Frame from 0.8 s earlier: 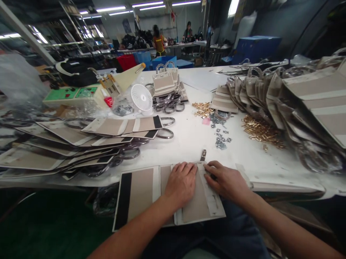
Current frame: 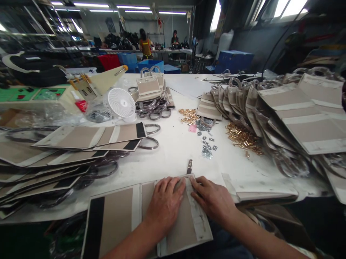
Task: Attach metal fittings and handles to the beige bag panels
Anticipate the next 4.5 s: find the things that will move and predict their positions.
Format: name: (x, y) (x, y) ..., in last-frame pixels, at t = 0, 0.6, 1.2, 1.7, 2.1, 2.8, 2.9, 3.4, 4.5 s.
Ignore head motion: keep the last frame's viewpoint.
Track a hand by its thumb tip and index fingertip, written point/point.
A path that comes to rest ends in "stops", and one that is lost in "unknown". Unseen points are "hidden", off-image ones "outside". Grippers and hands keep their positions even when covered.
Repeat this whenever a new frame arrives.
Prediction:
beige and brown bag panel with handles: (149, 219) (146, 217) (142, 211) (147, 224) (146, 226) (147, 224) (146, 223) (147, 224) (149, 219)
dark hand tool with wrapped grip: hidden (217, 144) (205, 158) (191, 174) (190, 177) (193, 177) (194, 177) (215, 155) (206, 200)
narrow metal backing plate: hidden hidden hidden (184, 180) (182, 187) (186, 185) (187, 184) (188, 185) (189, 187)
square metal washer: hidden hidden hidden hidden hidden hidden hidden (207, 159) (193, 211)
left hand: (178, 194)/(185, 181) (178, 196)/(184, 183) (176, 196)/(182, 183) (181, 201)/(183, 186) (181, 203)/(183, 188) (184, 193)/(184, 188) (185, 189)/(184, 188) (185, 188)/(184, 188) (187, 190)/(185, 189)
right hand: (196, 192)/(190, 180) (212, 147)/(210, 146) (209, 135)/(209, 135) (189, 183)/(184, 182) (189, 188)/(183, 188) (190, 184)/(187, 183) (190, 182)/(188, 181) (211, 160)/(209, 158) (196, 208)/(196, 204)

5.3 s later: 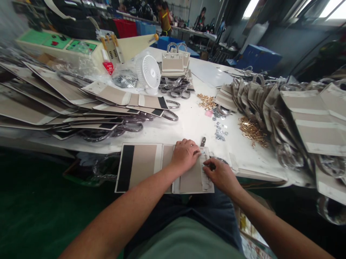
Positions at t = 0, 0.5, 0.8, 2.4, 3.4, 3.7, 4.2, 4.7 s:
beige and brown bag panel with handles: (166, 168) (165, 168) (166, 168) (170, 174) (171, 171) (172, 170) (171, 170) (173, 167)
dark hand tool with wrapped grip: (211, 165) (218, 162) (223, 148) (203, 144) (216, 140) (209, 156) (209, 157) (211, 161)
left hand: (200, 154)/(198, 153) (200, 154)/(198, 152) (200, 153)/(198, 152) (197, 149)/(192, 149) (198, 149)/(194, 150) (198, 149)/(197, 145) (203, 197)/(209, 171) (205, 193)/(208, 172)
right hand: (205, 167)/(204, 165) (208, 160)/(209, 160) (233, 129)/(235, 141) (202, 130)/(209, 144) (204, 138)/(210, 147) (205, 161)/(206, 161) (206, 161)/(206, 160) (208, 163)/(207, 165)

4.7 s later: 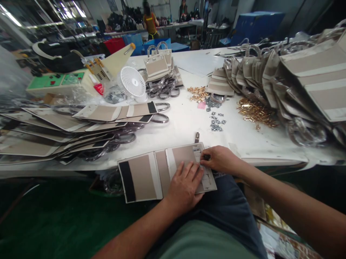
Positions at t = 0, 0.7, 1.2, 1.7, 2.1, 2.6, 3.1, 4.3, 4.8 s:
dark hand tool with wrapped grip: (206, 157) (206, 158) (206, 157) (215, 161) (212, 162) (213, 162) (233, 152) (200, 164) (201, 167)
right hand: (203, 160)/(203, 162) (204, 162)/(200, 164) (206, 163)/(201, 164) (212, 164)/(207, 165) (208, 166)/(206, 167) (207, 165)/(206, 166) (221, 153)/(219, 153) (169, 180)/(173, 182) (169, 173)/(166, 165)

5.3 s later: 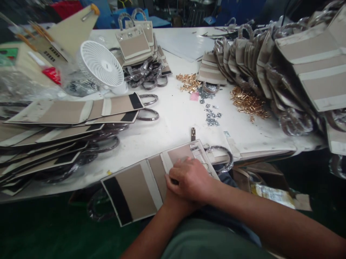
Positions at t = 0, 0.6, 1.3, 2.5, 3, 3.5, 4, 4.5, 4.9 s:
dark hand tool with wrapped grip: (176, 181) (236, 169) (245, 156) (247, 137) (250, 143) (211, 152) (209, 151) (218, 151) (213, 157)
left hand: (201, 182)/(204, 168) (210, 195)/(207, 172) (210, 192)/(206, 169) (210, 199)/(204, 173) (211, 199)/(204, 168) (204, 185)/(203, 171) (198, 169)/(199, 169) (208, 208)/(201, 170) (204, 198)/(203, 172)
right hand: (168, 177)/(173, 182) (250, 138)/(252, 157) (244, 124)/(244, 139) (227, 136)/(232, 136) (227, 136)/(230, 136) (205, 163)/(204, 160) (204, 159)/(203, 158) (206, 161)/(206, 159) (203, 167)/(203, 165)

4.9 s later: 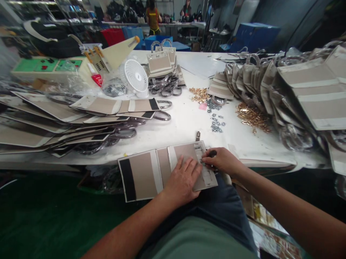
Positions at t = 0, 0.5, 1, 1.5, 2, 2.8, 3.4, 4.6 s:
beige and brown bag panel with handles: (167, 170) (167, 171) (167, 171) (168, 169) (167, 170) (168, 169) (150, 193) (214, 194)
dark hand tool with wrapped grip: (212, 154) (210, 155) (219, 148) (216, 149) (201, 156) (230, 180) (259, 205) hidden
left hand: (201, 190)/(202, 166) (201, 191)/(204, 165) (201, 192)/(205, 167) (200, 191)/(204, 166) (199, 193)/(203, 166) (199, 193)/(203, 167) (198, 187)/(205, 166) (167, 144)/(201, 143)
right hand: (203, 161)/(203, 161) (203, 160)/(203, 161) (206, 149)/(207, 153) (230, 129)/(231, 142) (200, 141)/(206, 157) unknown

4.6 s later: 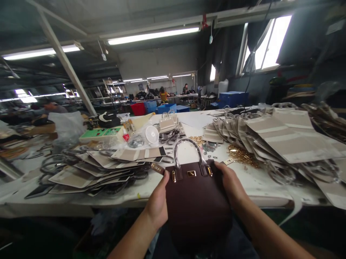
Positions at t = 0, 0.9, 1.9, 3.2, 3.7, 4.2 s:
beige and brown bag panel with handles: (197, 205) (200, 203) (203, 215) (205, 194) (220, 215) (222, 202)
dark hand tool with wrapped grip: hidden hidden (192, 181) hidden hidden (202, 182)
square metal washer: hidden hidden hidden (204, 155) (204, 212) (205, 210)
left hand: (169, 171)/(187, 172) (183, 179)/(190, 181) (190, 192)/(195, 199) (155, 176)/(137, 150) (196, 220)/(201, 216) (197, 202)/(201, 204)
right hand: (214, 163)/(209, 168) (202, 161)/(202, 166) (183, 165)/(184, 167) (233, 156)/(233, 159) (197, 184)/(198, 191) (200, 166)/(204, 174)

